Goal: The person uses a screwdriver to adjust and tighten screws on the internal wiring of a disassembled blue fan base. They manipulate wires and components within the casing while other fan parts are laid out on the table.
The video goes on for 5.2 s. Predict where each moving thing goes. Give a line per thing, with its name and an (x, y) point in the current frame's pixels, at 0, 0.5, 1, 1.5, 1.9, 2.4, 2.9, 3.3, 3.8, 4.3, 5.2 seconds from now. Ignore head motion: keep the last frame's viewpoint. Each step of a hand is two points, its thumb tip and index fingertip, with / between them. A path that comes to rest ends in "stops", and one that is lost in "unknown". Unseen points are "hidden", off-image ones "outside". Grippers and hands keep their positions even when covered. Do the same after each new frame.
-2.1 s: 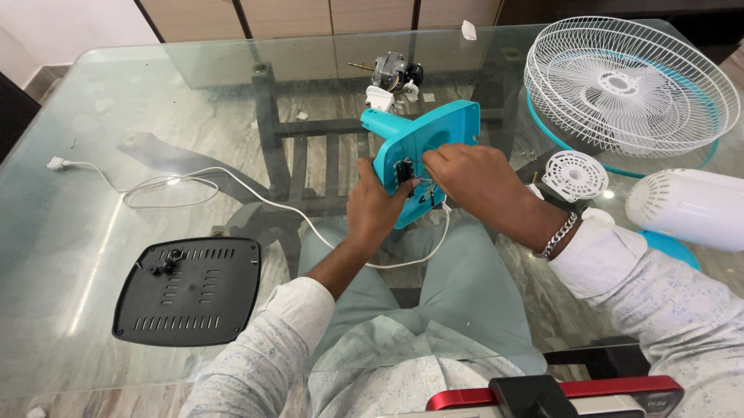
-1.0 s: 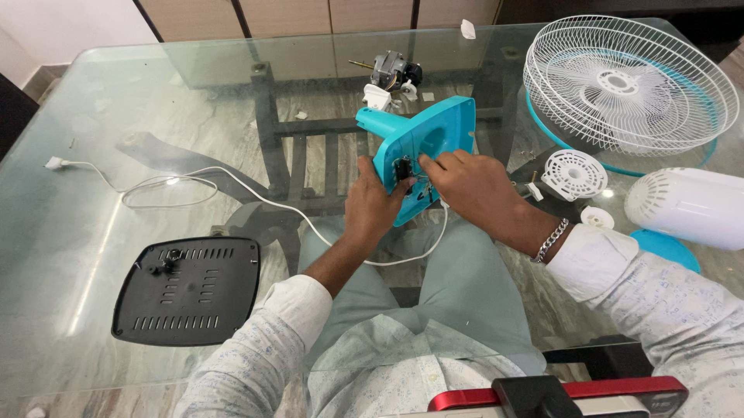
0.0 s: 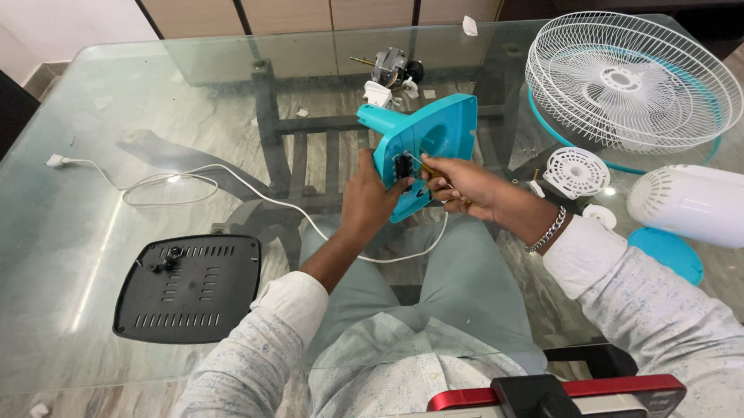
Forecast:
blue fan base with attached motor and cord: (422, 151) (389, 165) (386, 167) (395, 168) (395, 173) (382, 178) stops
yellow-handled screwdriver: (430, 172) (451, 146) (455, 156) (471, 165) (462, 185) (384, 213) (302, 239) (295, 243) (297, 224) (328, 183) (424, 175)
left hand: (412, 179)/(378, 158) (361, 189)/(332, 152) (355, 199)/(326, 158) (364, 197)/(335, 151) (364, 202)/(333, 158) (301, 207)/(278, 175) (228, 268)/(224, 257) (264, 259)/(264, 249) (274, 252)/(271, 243) (310, 183)/(304, 172) (387, 188)/(382, 158)
right hand: (427, 156)/(427, 177) (426, 168)/(450, 158) (439, 175)/(452, 159) (446, 178)/(467, 163) (438, 178)/(456, 179) (366, 223)/(381, 223) (289, 253)/(295, 246) (285, 255)/(290, 247) (286, 228)/(283, 224) (317, 187)/(312, 194) (398, 184)/(402, 179)

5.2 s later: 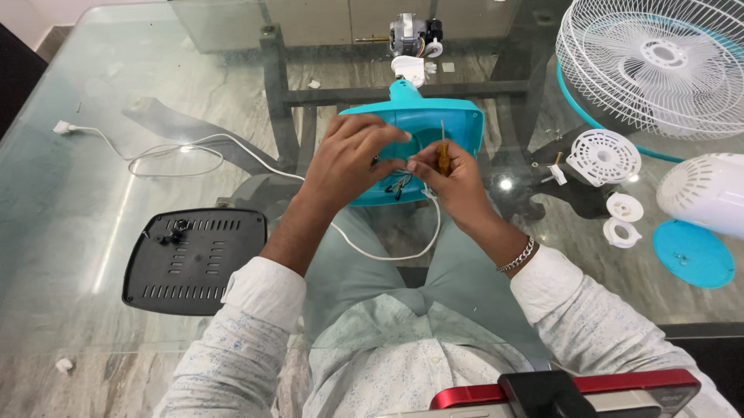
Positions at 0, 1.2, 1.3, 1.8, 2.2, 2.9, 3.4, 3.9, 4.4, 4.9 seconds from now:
blue fan base with attached motor and cord: (413, 147) (437, 141) (440, 140) (445, 140) (451, 138) (450, 139) (451, 139) (451, 139) (438, 131) (441, 132)
yellow-handled screwdriver: (443, 154) (466, 141) (468, 141) (455, 164) (433, 183) (426, 185) (431, 179) (430, 175) (419, 159) (422, 168)
left hand: (403, 167)/(399, 135) (362, 132)/(372, 123) (363, 137)/(371, 126) (399, 166)/(382, 137) (400, 180)/(388, 139) (401, 180)/(389, 139) (400, 179)/(390, 141) (400, 178)/(389, 140) (393, 169)/(379, 137) (396, 169)/(381, 129)
right hand: (415, 163)/(419, 158) (453, 139)/(449, 132) (455, 139)/(449, 134) (442, 168)/(444, 158) (421, 193)/(420, 181) (414, 189)/(417, 179) (412, 183)/(418, 171) (410, 180)/(413, 176) (402, 171)/(404, 166) (405, 174)/(405, 166)

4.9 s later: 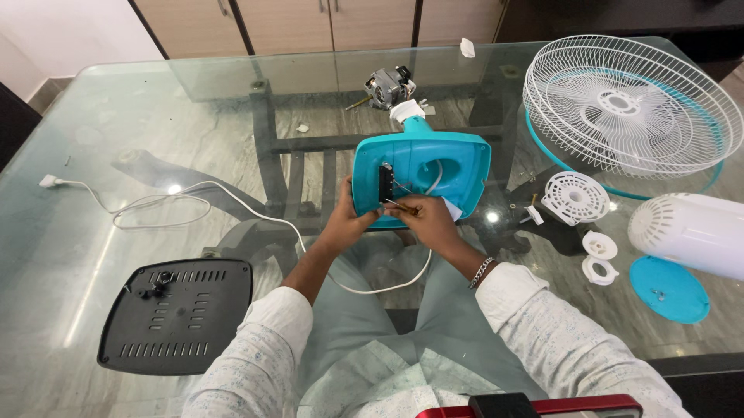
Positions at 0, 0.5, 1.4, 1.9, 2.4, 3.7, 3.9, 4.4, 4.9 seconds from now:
yellow-handled screwdriver: (405, 208) (413, 202) (415, 199) (419, 197) (418, 194) (416, 199) (415, 200) (416, 206) (418, 207)
left hand: (380, 209)/(364, 172) (380, 210)/(366, 183) (386, 219)/(389, 204) stops
right hand: (389, 214)/(388, 207) (391, 210)/(394, 205) (395, 209)/(398, 207) (398, 209)/(403, 207) (394, 213)/(404, 207) (396, 213)/(400, 206) stops

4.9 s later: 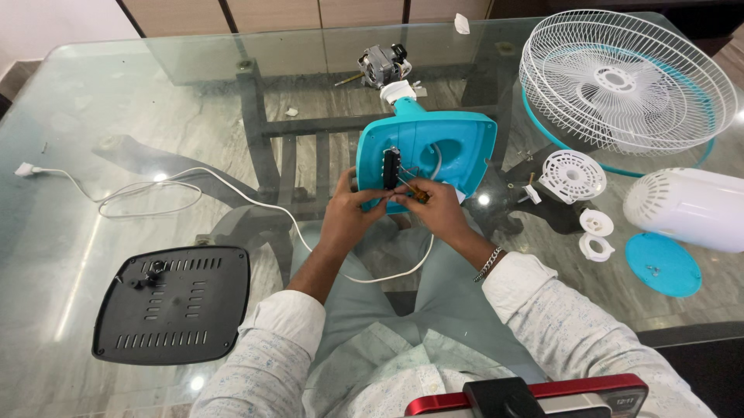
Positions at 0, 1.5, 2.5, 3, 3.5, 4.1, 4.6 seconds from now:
yellow-handled screwdriver: (416, 192) (409, 197) (408, 187) (412, 205) (408, 201) (402, 215) (400, 226)
left hand: (390, 203)/(388, 190) (383, 201)/(384, 191) (382, 202)/(374, 187) stops
right hand: (396, 199)/(396, 192) (395, 200)/(394, 189) (407, 193)/(403, 179) (409, 196)/(400, 193) (402, 209)/(398, 197) (400, 224)/(399, 204) (392, 224)/(387, 220)

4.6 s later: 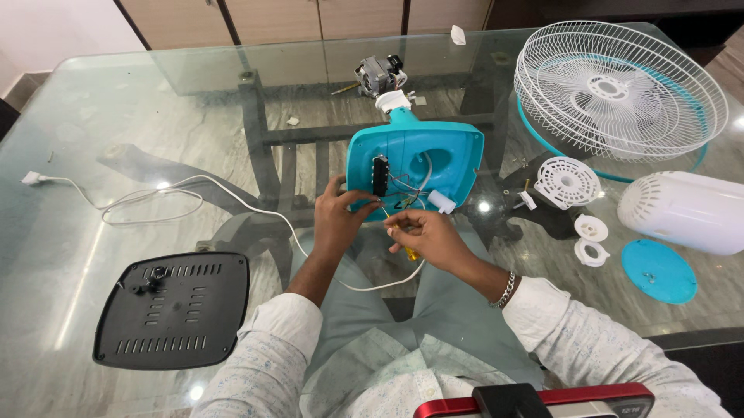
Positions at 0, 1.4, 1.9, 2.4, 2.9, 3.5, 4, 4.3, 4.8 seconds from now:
yellow-handled screwdriver: (399, 232) (382, 235) (389, 223) stops
right hand: (391, 230)/(386, 226) (380, 269)/(373, 249) (394, 240)/(371, 235) (396, 249)/(372, 243) (401, 250)/(377, 253) (397, 252)/(377, 248) (399, 251)/(377, 249) stops

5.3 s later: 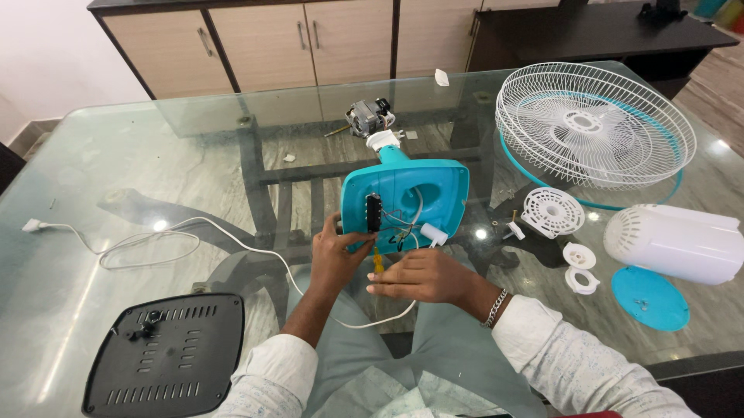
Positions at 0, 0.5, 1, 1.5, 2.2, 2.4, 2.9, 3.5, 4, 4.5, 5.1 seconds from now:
blue fan base with attached motor and cord: (405, 206) (396, 200) (410, 188) stops
yellow-handled screwdriver: (379, 265) (377, 250) (377, 244) (384, 241) (378, 243) (378, 242) stops
left hand: (375, 243)/(372, 233) (370, 234)/(367, 224) (385, 221)/(380, 211) (381, 221)/(375, 213) (381, 222)/(376, 214) (382, 222)/(377, 213) (380, 222)/(376, 211) (379, 222)/(371, 212) (383, 223)/(376, 215) stops
right hand: (391, 287)/(371, 287) (388, 274)/(382, 273) (386, 271)/(370, 267) (387, 263)/(380, 258) (384, 269)/(367, 267) (384, 272)/(371, 264) (388, 268)/(381, 264) (390, 264)/(373, 262) (387, 266)/(372, 259) (388, 267)/(383, 261) (393, 262)/(377, 258)

